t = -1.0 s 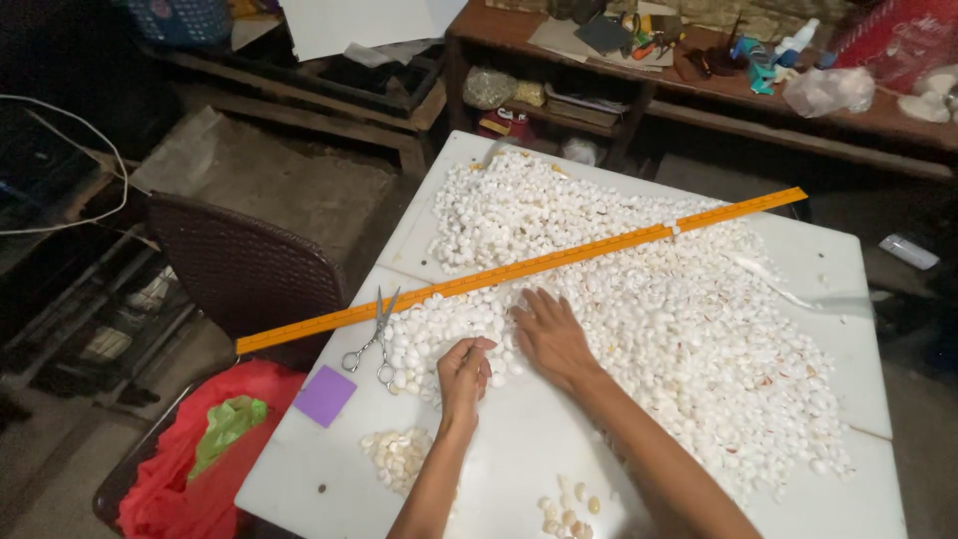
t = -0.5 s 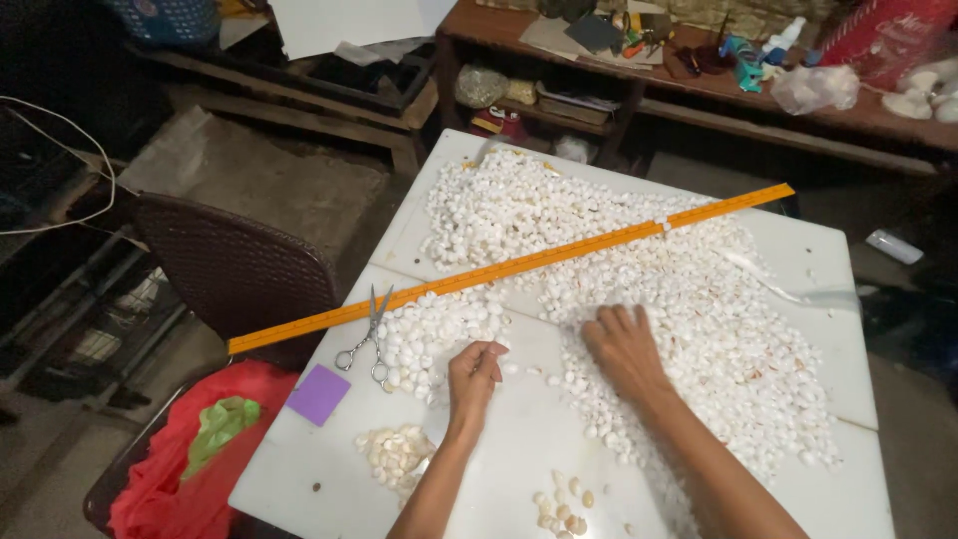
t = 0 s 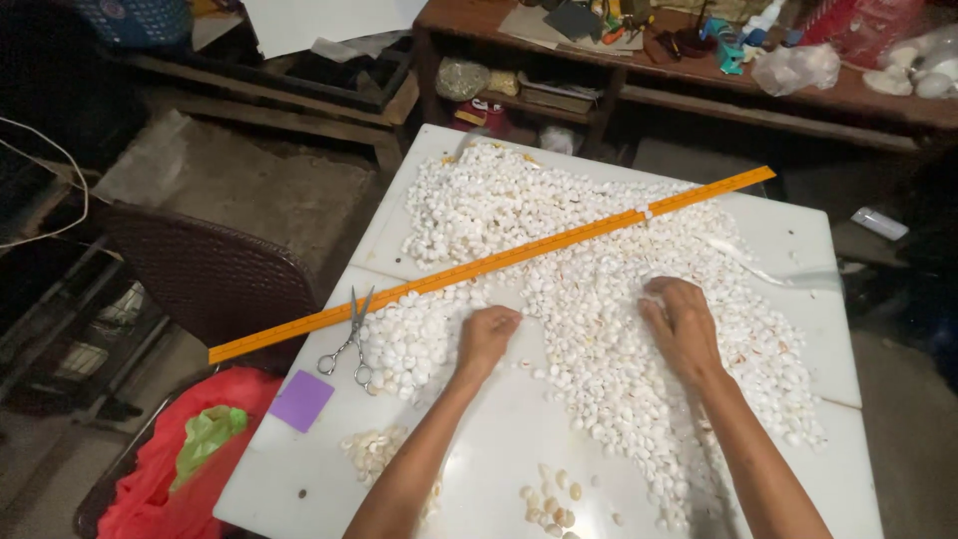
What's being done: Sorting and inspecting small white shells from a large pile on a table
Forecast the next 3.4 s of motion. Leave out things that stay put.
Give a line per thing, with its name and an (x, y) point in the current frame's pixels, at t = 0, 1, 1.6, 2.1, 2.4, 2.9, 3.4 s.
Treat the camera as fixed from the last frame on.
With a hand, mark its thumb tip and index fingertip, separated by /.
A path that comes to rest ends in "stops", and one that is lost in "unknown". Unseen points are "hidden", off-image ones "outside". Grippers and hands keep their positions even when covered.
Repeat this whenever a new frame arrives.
large pile of small white shells: (647, 326) (673, 333) (679, 332) stops
left hand: (516, 319)/(520, 317) (611, 356)/(614, 348) (648, 383)/(647, 370) (640, 356)/(630, 382) (639, 388)/(640, 393) (545, 324)/(552, 322) (496, 273)/(503, 269)
right hand: (644, 304)/(646, 294) (748, 465)/(749, 456) (666, 508)/(721, 468) (668, 458)/(706, 423) (661, 436)/(700, 397) (638, 340)/(675, 309) (615, 317)/(640, 288)

